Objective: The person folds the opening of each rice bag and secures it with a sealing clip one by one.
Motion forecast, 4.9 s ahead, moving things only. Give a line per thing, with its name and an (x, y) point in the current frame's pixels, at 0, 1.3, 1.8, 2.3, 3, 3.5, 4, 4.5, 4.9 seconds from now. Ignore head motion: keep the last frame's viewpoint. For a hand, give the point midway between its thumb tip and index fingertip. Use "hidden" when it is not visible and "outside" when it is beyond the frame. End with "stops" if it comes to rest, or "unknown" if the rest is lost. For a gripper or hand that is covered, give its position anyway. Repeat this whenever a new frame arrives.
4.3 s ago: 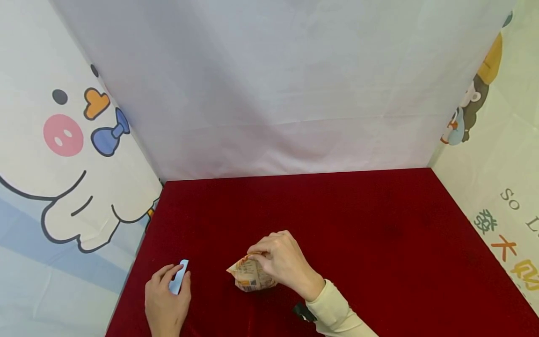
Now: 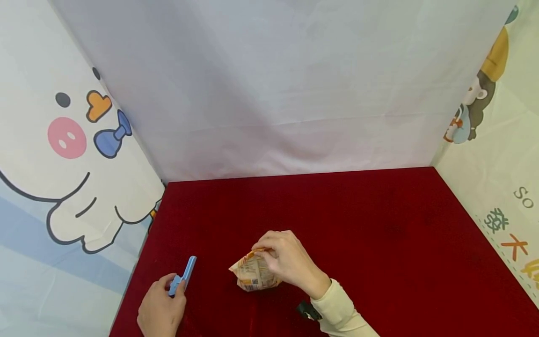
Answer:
light blue sealing clip: (184, 276) (180, 268) (183, 267) (184, 267) (186, 267) (186, 268) (187, 269) (191, 269) (194, 267)
left hand: (181, 272) (175, 267) (178, 264) (179, 263) (180, 264) (182, 264) (182, 265) (185, 263) (186, 261)

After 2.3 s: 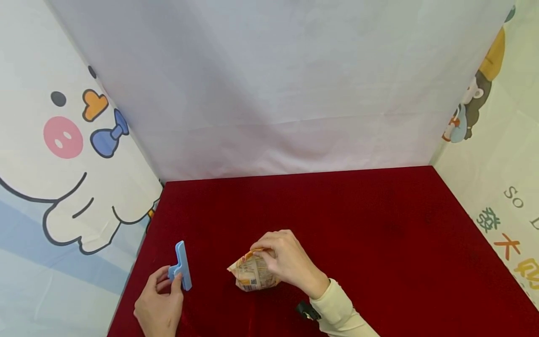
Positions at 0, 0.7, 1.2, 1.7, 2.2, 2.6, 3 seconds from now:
light blue sealing clip: (182, 267) (184, 267) (185, 269) (185, 270) (189, 269) (192, 267) (197, 267)
left hand: (177, 264) (179, 264) (180, 265) (181, 266) (183, 264) (185, 261) (188, 261)

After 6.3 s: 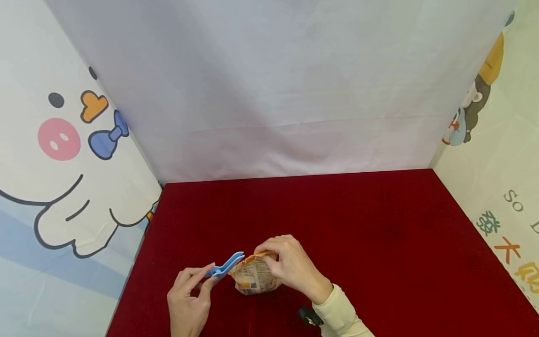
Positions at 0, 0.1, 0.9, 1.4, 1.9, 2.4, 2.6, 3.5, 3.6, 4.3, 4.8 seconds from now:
light blue sealing clip: (226, 267) (228, 267) (230, 269) (234, 269) (235, 270) (235, 269) (235, 269) (237, 268) stops
left hand: (217, 263) (218, 263) (220, 266) (225, 265) (226, 265) (226, 263) (225, 263) (226, 264) stops
right hand: (257, 250) (256, 251) (249, 257) (252, 256) (252, 258) (254, 256) (254, 257) (256, 264) stops

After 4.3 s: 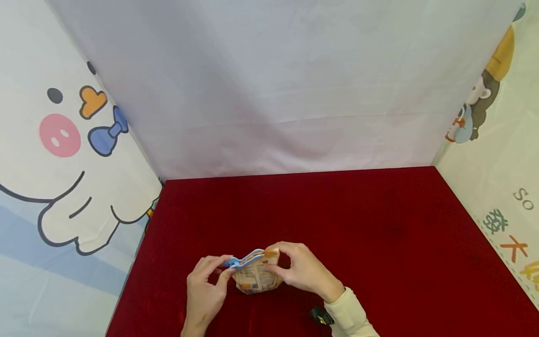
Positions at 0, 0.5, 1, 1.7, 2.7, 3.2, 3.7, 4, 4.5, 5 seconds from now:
left hand: (234, 257) (235, 257) (238, 254) (237, 252) (234, 255) (230, 257) (227, 260) (229, 265) (229, 271) (229, 280)
right hand: (260, 257) (261, 259) (261, 259) (262, 258) (273, 250) (289, 249) (300, 250) (307, 254) (318, 261) (335, 262)

